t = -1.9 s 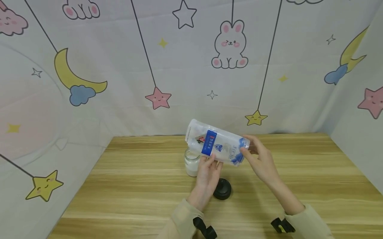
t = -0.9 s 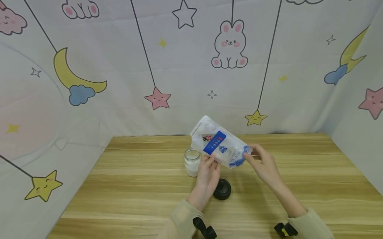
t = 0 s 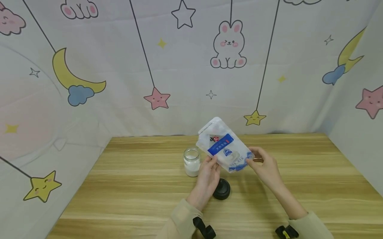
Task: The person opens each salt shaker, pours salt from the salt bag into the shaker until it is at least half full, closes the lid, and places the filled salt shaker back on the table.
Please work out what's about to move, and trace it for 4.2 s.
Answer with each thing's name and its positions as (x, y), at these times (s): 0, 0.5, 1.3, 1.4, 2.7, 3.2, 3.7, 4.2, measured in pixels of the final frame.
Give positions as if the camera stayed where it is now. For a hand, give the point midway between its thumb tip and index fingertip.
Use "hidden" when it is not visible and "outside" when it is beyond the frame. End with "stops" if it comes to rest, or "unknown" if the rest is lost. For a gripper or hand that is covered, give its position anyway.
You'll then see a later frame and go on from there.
white and blue salt bag: (224, 146) (226, 147) (230, 147) (231, 147) (236, 148) (239, 150) stops
left hand: (213, 151) (214, 152) (216, 151) (217, 151) (219, 150) (221, 149) stops

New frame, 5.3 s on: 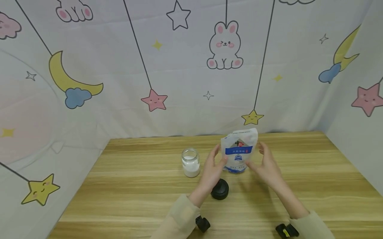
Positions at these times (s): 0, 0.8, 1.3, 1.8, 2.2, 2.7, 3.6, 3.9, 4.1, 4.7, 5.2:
left hand: (219, 148) (217, 154) (212, 161) (202, 160) (197, 159) (194, 156) (189, 153) (188, 153) (188, 154) (191, 157) (190, 158)
right hand: (248, 150) (248, 153) (240, 159) (225, 170) (217, 176) (214, 180) (212, 182) (211, 184) stops

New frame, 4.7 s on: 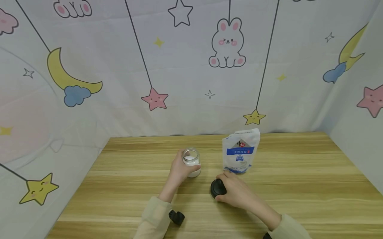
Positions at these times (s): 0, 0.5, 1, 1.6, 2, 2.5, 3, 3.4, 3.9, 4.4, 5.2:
black salt shaker lid: (219, 189) (219, 189) (218, 188) (215, 179) (211, 172) (204, 163) (202, 159) (198, 155) (195, 153) (192, 152) (190, 153)
right hand: (212, 187) (212, 187) (211, 186) (208, 176) (206, 167) (200, 159) (198, 155) (193, 151) (189, 149) (186, 148) (184, 149)

